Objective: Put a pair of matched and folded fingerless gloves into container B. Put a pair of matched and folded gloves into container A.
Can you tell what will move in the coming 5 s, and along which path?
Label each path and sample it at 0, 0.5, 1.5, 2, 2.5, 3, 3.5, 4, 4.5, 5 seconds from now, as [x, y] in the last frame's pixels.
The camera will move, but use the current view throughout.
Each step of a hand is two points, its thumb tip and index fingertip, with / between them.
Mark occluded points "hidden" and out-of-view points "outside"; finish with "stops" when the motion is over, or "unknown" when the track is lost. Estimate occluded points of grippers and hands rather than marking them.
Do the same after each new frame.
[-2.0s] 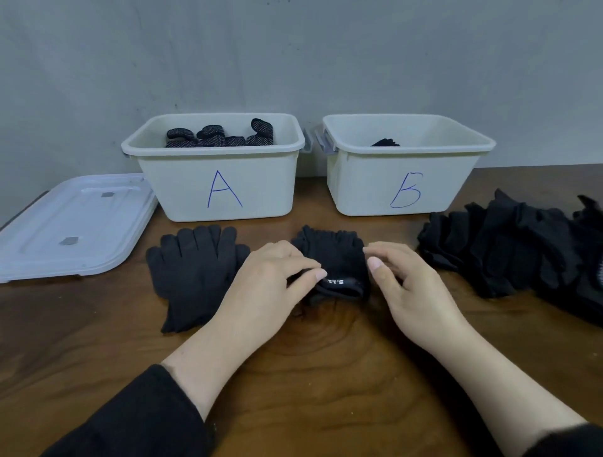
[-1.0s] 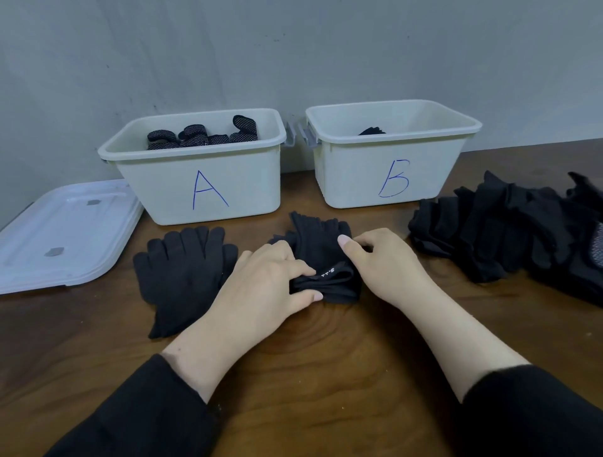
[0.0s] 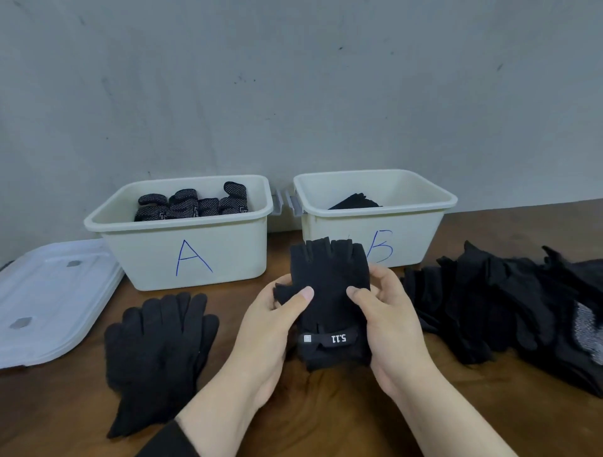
pair of black fingerless gloves: [330, 302] [307, 283] [389, 180] [356, 151] [367, 198] stops
black glove with dotted palm: hidden hidden hidden hidden hidden [600, 293] [600, 293] [584, 300] [516, 252] [341, 281]
left hand: [312, 290]/[308, 277] [289, 274]/[285, 261] [295, 266]/[287, 241] [292, 259]/[298, 248] [293, 262]/[300, 251] [360, 306]/[366, 299] [453, 364]/[455, 345] [450, 359]/[457, 343] [426, 319]/[405, 282] [280, 326]/[289, 314]
right hand: [351, 287]/[350, 266] [314, 302]/[313, 289] [424, 148]/[411, 152] [376, 122]/[374, 119] [375, 162]/[384, 176] [489, 186]/[489, 200] [596, 244]/[597, 263] [573, 252]/[565, 258] [547, 166]/[525, 180] [366, 201]/[355, 216]

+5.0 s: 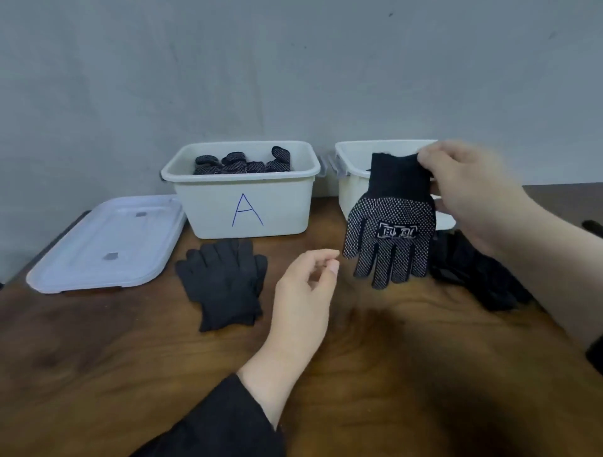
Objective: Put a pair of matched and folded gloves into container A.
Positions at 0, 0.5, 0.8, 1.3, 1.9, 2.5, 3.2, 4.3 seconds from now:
black glove with dotted palm: [394, 221] [346, 273] [343, 273] [329, 284] stops
black glove with dotted palm: [222, 285] [222, 285] [222, 285] [217, 269] [261, 251] [380, 260] [378, 226] [343, 281]
left hand: [333, 263]/[341, 253] [320, 294]/[336, 289] [328, 298]/[339, 288] [259, 305]/[255, 302] [279, 233]/[286, 240] [287, 275]/[306, 277] [285, 280]/[307, 279] [303, 284]/[317, 256]
right hand: [419, 156]/[405, 171] [360, 318]/[347, 304] [349, 315]/[339, 312] [323, 328]/[307, 315] [336, 289]/[319, 281] [410, 246]/[400, 241] [381, 177]/[374, 179] [355, 329]/[347, 316]

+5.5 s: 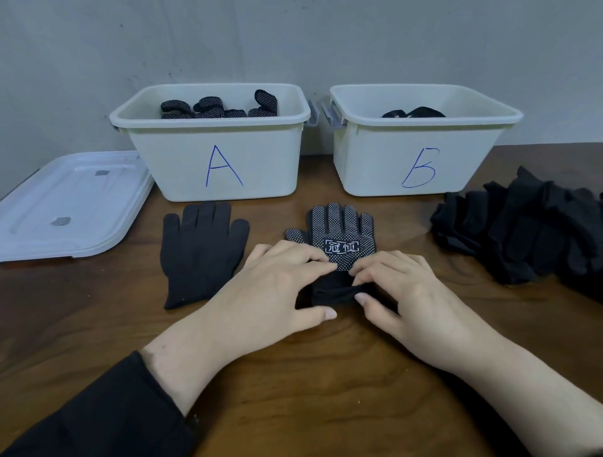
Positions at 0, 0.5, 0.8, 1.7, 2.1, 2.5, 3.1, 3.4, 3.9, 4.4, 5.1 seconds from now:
black glove with dotted palm: [339, 264] [340, 258] [339, 251] [336, 251] [336, 250] [337, 252] [329, 245] [330, 245] [337, 246] [342, 257] [349, 259]
black glove with dotted palm: [339, 253] [340, 251] [339, 247] [334, 246] [335, 246] [337, 250] [329, 243] [330, 244] [337, 244] [342, 255] [349, 259]
left hand: [339, 309]/[341, 261] [328, 277]/[339, 257] [325, 261]/[330, 227] [321, 276]/[332, 250] [322, 271]/[328, 246] [316, 252]/[324, 246] [311, 235]/[310, 220] [300, 236]/[304, 223] [321, 257]/[327, 224] [324, 242]/[328, 226] [327, 249]/[333, 233]
right hand: [358, 296]/[354, 292] [355, 295]/[345, 256] [357, 269]/[352, 241] [357, 268]/[346, 243] [353, 270]/[341, 254] [354, 264]/[354, 259] [363, 255]/[348, 248] [353, 269]/[345, 242] [361, 252]/[348, 239] [372, 246]/[361, 246] [344, 243]/[340, 240]

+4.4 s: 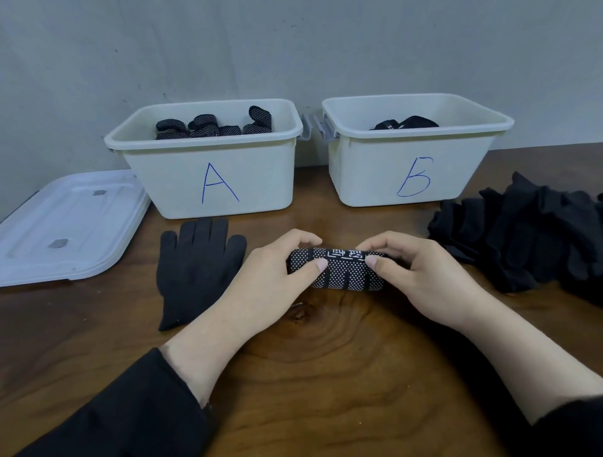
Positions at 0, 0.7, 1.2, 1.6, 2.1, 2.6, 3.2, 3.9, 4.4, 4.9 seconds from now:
black glove with dotted palm: [339, 270] [346, 272] [347, 279] [342, 266] [302, 91] [250, 121] [262, 124] stops
black glove with dotted palm: [339, 269] [346, 271] [347, 278] [342, 266] [302, 91] [250, 121] [262, 124] stops
black glove with dotted palm: hidden hidden hidden hidden hidden hidden hidden [589, 232] [589, 232] [575, 225]
left hand: [320, 257]/[323, 239] [324, 263]/[330, 246] [327, 266]/[332, 246] [288, 226]/[291, 217] [180, 170]/[182, 149] [184, 162]/[182, 141] [184, 163]/[181, 139] [392, 257]/[396, 234] [428, 263]/[435, 244] [434, 262]/[437, 244]
right hand: [368, 258]/[357, 259] [340, 256]/[337, 252] [341, 278]/[330, 269] [337, 265]/[338, 262] [304, 87]/[300, 94] [257, 117]/[259, 110] [273, 90]/[271, 94] [424, 268]/[412, 259] [492, 250]/[485, 238] [574, 219]/[567, 224]

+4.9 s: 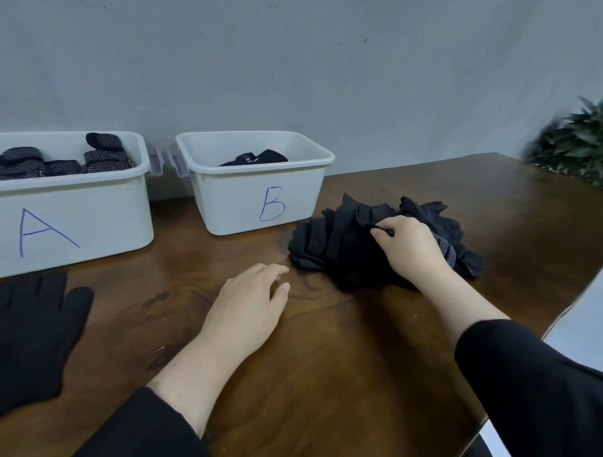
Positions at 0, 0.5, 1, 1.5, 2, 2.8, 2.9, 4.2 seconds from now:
black glove with dotted palm: [377, 231] [404, 197] [327, 241] [181, 221] [161, 297] outside outside [18, 340]
left hand: [286, 277]/[289, 260] [285, 271]/[287, 253] [272, 265]/[274, 245] [73, 329]/[82, 322] [45, 394]/[52, 369] outside outside [266, 290]/[265, 263]
right hand: [375, 227]/[374, 230] [433, 144]/[418, 158] [331, 163]/[320, 186] [202, 189]/[187, 188] [164, 359]/[150, 331] outside outside [337, 250]/[340, 228]

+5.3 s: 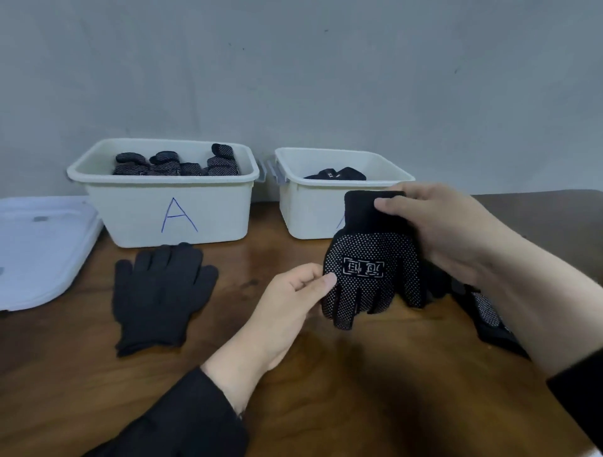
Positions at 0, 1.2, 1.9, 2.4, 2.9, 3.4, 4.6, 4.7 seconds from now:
black glove with dotted palm: [371, 259] [141, 295] [167, 290] stops
black glove with dotted palm: hidden hidden [421, 258] [421, 258] [427, 254] [421, 200] [245, 289] [246, 284]
left hand: [332, 275]/[341, 287] [123, 252]/[135, 276] [300, 278]/[302, 260] [330, 278]/[330, 262] [329, 277]/[328, 259] [328, 272]/[329, 257] [174, 293]/[171, 304] [180, 312]/[173, 316]
right hand: [378, 205]/[363, 206] [166, 316]/[160, 299] [327, 285]/[317, 280] [426, 234]/[420, 223] [432, 234]/[414, 215] [442, 170]/[437, 170] [276, 305]/[279, 308] [262, 312]/[262, 314]

